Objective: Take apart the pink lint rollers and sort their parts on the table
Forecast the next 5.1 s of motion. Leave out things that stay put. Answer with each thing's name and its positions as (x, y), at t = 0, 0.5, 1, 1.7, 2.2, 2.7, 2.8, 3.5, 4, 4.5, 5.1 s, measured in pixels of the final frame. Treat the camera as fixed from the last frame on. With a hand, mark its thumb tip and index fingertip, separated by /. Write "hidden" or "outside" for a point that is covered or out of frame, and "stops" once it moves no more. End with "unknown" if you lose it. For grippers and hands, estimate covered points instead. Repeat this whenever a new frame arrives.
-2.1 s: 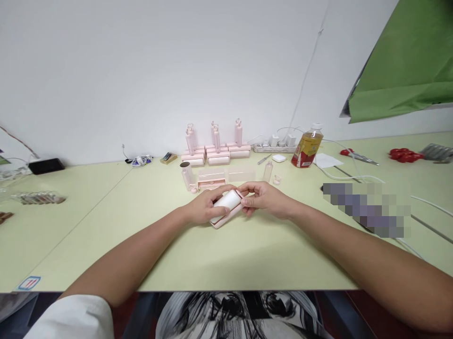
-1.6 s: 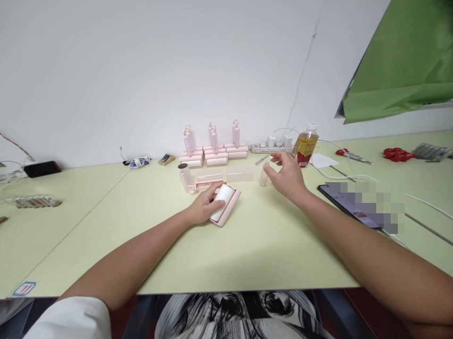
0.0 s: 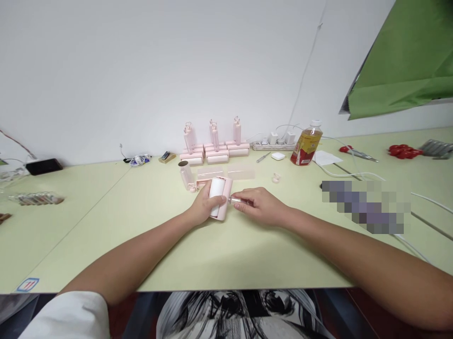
pink lint roller head with white roll: (220, 198) (216, 192) (211, 188) (213, 190) (214, 190) (199, 192) (198, 197) (233, 176) (240, 182) stops
translucent pink handle: (239, 201) (243, 195) (238, 183) (239, 190) (240, 189) (228, 192) (227, 195) (226, 191) (229, 195) (229, 198) (223, 200)
pink cap with hanging loop: (276, 178) (267, 179) (259, 180) (260, 189) (262, 188) (249, 192) (248, 194) hidden hidden hidden (210, 214)
translucent pink roller cover: (241, 173) (241, 173) (241, 173) (241, 173) (241, 173) (241, 173) (241, 173) (246, 170) (250, 167) (250, 169) (245, 176)
left hand: (226, 197)/(224, 187) (222, 191)/(219, 182) (216, 185)/(214, 176) (218, 187)/(215, 179) (219, 186)/(217, 180) (231, 197)/(234, 179) (233, 199)/(238, 187) (231, 199)/(224, 201) (233, 202)/(227, 204) (234, 204)/(231, 204) (225, 187)/(228, 185)
right hand: (235, 204)/(230, 207) (252, 175)/(249, 176) (256, 176)/(263, 178) (253, 174)/(245, 182) (254, 173)/(254, 178) (243, 183)/(239, 181) (242, 181)/(238, 184) (249, 186)/(245, 176) (255, 170)/(252, 164) (254, 170)/(253, 166) (248, 178)/(245, 174)

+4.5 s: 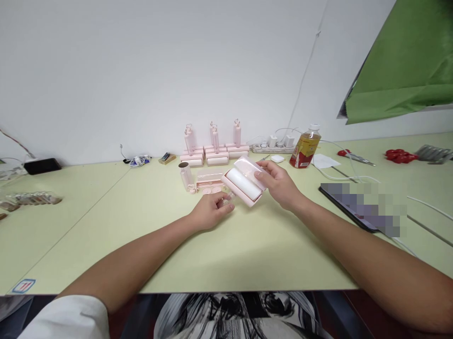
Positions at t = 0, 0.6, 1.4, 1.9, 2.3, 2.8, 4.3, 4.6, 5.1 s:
pink lint roller head with white roll: (243, 186) (243, 185) (245, 167) (208, 141) (189, 160) (189, 162) (190, 166) stops
translucent pink handle: (229, 200) (223, 202) (227, 151) (194, 114) (184, 144) hidden (187, 149) stops
pink cap with hanging loop: hidden (210, 215) (210, 134) (180, 87) (177, 127) hidden (184, 137) stops
translucent pink roller cover: (250, 170) (245, 178) (249, 164) (211, 143) (191, 162) (191, 165) (191, 169) stops
white adhesive roll: (185, 173) (185, 173) (185, 173) (185, 173) (185, 173) (185, 173) (248, 180) (245, 184) (237, 196)
round pink end plug: (217, 189) (217, 189) (217, 189) (217, 189) (217, 189) (217, 189) hidden hidden (212, 181)
left hand: (233, 206)/(230, 206) (225, 189)/(227, 186) (222, 141)/(214, 141) (193, 95)/(184, 98) (183, 134)/(178, 132) (189, 141)/(180, 139) (216, 190)/(215, 195) (220, 191)/(220, 195) (210, 174)/(216, 174)
right hand: (254, 172)/(253, 168) (247, 180)/(244, 176) (254, 170)/(242, 173) (249, 174)/(239, 171) (244, 180)/(238, 177) (239, 187)/(233, 184) (239, 187)/(240, 183) (238, 194)/(238, 186) (234, 207)/(229, 192)

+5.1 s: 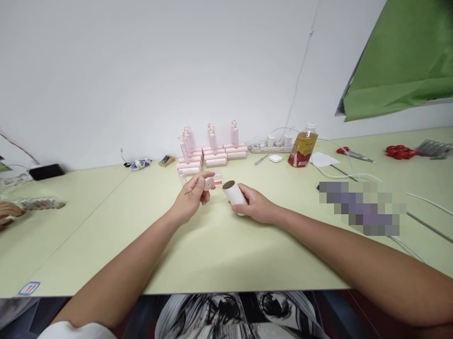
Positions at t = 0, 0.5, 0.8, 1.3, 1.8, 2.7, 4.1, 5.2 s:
white adhesive roll: (235, 197) (233, 204) (233, 203) (238, 203) (237, 201) (238, 201) (239, 187) (240, 192)
pink roller frame: (217, 184) (217, 184) (217, 184) (217, 184) (217, 184) (217, 184) (217, 184) (228, 217)
round pink end plug: (209, 183) (221, 192) (223, 192) (231, 190) (229, 189) hidden hidden hidden
round pink end plug: hidden hidden hidden hidden hidden (212, 196) (224, 182) hidden
left hand: (207, 176)/(213, 176) (221, 192)/(214, 195) (222, 195)/(218, 195) (225, 210)/(226, 192) (204, 203)/(205, 202) (219, 193)/(217, 195) (217, 198)/(220, 185) (220, 201)/(217, 202)
right hand: (232, 208)/(228, 193) (230, 218)/(223, 201) (229, 217)/(223, 199) (230, 209)/(225, 196) (231, 206)/(229, 179) (238, 187)/(240, 183) (242, 185)/(244, 182) (245, 177)/(247, 180)

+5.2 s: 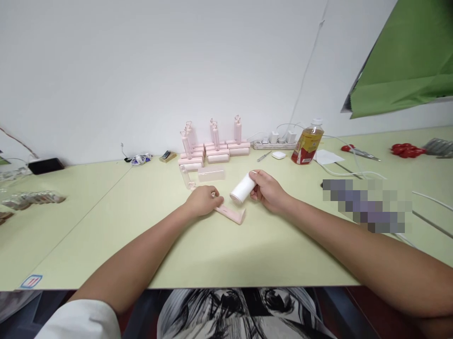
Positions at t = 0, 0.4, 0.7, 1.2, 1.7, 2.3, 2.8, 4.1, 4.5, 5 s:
white adhesive roll: (243, 188) (243, 203) (240, 212) (240, 214) (242, 218) (246, 219) (246, 218) (251, 214) (249, 212) (245, 218)
pink roller frame: (231, 214) (229, 226) (227, 228) (228, 226) (231, 229) (235, 231) (236, 231) (241, 229) (238, 224) (234, 232)
left hand: (223, 198)/(219, 198) (228, 196)/(226, 200) (230, 190)/(225, 199) (227, 182)/(223, 197) (237, 193)/(224, 200) (237, 199)/(228, 203) (235, 199)/(231, 204) (226, 209)/(235, 209) (231, 203)/(237, 194) (242, 212)/(239, 200)
right hand: (248, 174)/(251, 177) (239, 181)/(241, 189) (233, 191)/(234, 196) (231, 212)/(228, 196) (237, 220)/(228, 205) (242, 225)/(228, 208) (243, 223)/(228, 208) (249, 217)/(233, 204) (244, 216)/(230, 195) (238, 224)/(225, 184)

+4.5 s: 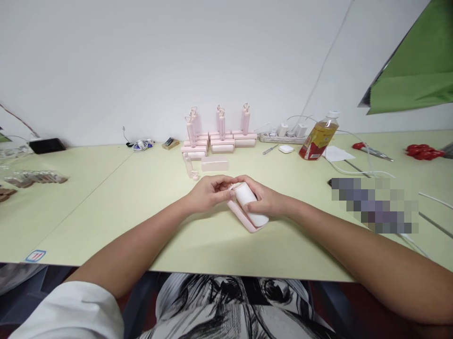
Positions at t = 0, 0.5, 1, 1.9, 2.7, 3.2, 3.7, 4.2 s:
white adhesive roll: (251, 204) (247, 210) (247, 211) (247, 199) (254, 187) (254, 186) (264, 180) (259, 186)
pink roller frame: (242, 216) (240, 223) (239, 224) (237, 203) (244, 191) (244, 190) (252, 182) (249, 188)
translucent pink handle: (189, 166) (189, 166) (189, 166) (189, 166) (189, 166) (187, 165) (226, 180) (230, 190)
left hand: (234, 194)/(240, 186) (245, 204)/(242, 192) (246, 203)/(240, 193) (221, 175)/(220, 172) (200, 175)/(199, 173) (192, 163)/(189, 164) (227, 187)/(230, 175) (233, 197)/(235, 186)
right hand: (246, 208)/(232, 186) (239, 215)/(228, 175) (237, 214)/(228, 175) (238, 197)/(235, 171) (246, 183)/(246, 171) (246, 182)/(246, 168) (258, 173)/(248, 163) (251, 180)/(244, 166)

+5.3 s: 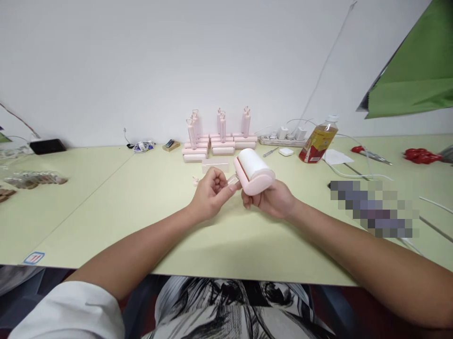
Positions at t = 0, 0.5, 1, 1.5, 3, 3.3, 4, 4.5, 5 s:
white adhesive roll: (256, 167) (281, 169) (294, 172) (308, 176) (227, 178) (231, 174) (234, 175) (222, 157) (223, 156)
pink roller frame: (243, 175) (269, 176) (278, 178) (292, 183) (235, 186) (238, 181) (239, 180) (225, 152) (226, 148)
translucent pink handle: (229, 184) (244, 181) (250, 181) (260, 188) (252, 204) (255, 201) (246, 192) (222, 139) (221, 130)
pink cap with hanging loop: (196, 180) (209, 183) (228, 186) (236, 195) (269, 219) (270, 217) (254, 204) (223, 128) (221, 119)
translucent pink roller cover: (215, 165) (215, 165) (215, 165) (215, 165) (219, 167) (223, 163) (233, 173) (222, 159) (223, 157)
left hand: (236, 187)/(226, 185) (206, 178)/(200, 174) (232, 183)/(227, 183) (239, 190)/(230, 206) (213, 172)/(212, 164) (216, 170)/(216, 164) (248, 205)/(253, 195) (223, 141)/(222, 141) (222, 136)/(217, 130)
right hand: (249, 183)/(240, 186) (250, 175)/(245, 177) (248, 180)/(246, 176) (252, 187)/(244, 187) (240, 199)/(240, 194) (238, 194)/(239, 189) (239, 183)/(236, 189) (232, 183)/(230, 186) (249, 123)/(254, 120)

